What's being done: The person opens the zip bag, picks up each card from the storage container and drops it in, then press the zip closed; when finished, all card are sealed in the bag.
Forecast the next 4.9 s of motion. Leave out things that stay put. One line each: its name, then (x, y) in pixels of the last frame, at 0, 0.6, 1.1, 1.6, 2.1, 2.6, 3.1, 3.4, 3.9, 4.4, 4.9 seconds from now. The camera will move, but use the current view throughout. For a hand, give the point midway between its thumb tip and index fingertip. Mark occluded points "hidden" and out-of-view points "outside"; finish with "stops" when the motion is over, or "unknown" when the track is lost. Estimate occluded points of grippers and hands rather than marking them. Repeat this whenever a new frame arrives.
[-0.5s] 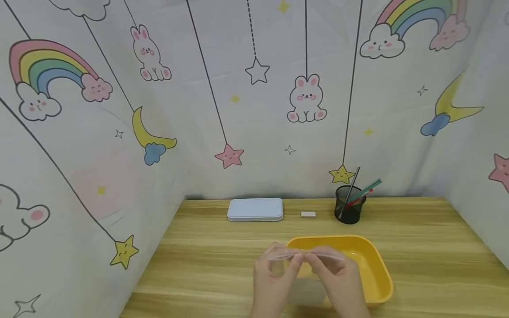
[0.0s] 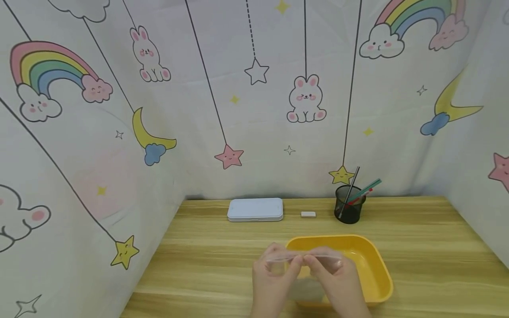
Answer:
clear zip bag with white cards: (305, 280) (305, 279) (306, 276) (306, 272) (306, 269) (309, 273) (304, 270) (291, 274) (280, 279) (265, 268) (259, 274)
left hand: (297, 254) (296, 251) (291, 251) (281, 249) (274, 249) (268, 246) (269, 251) (269, 264) (257, 279) (244, 265) (237, 267)
right hand: (300, 254) (301, 253) (307, 249) (317, 245) (327, 243) (327, 241) (316, 232) (307, 230) (296, 234) (279, 264) (274, 267)

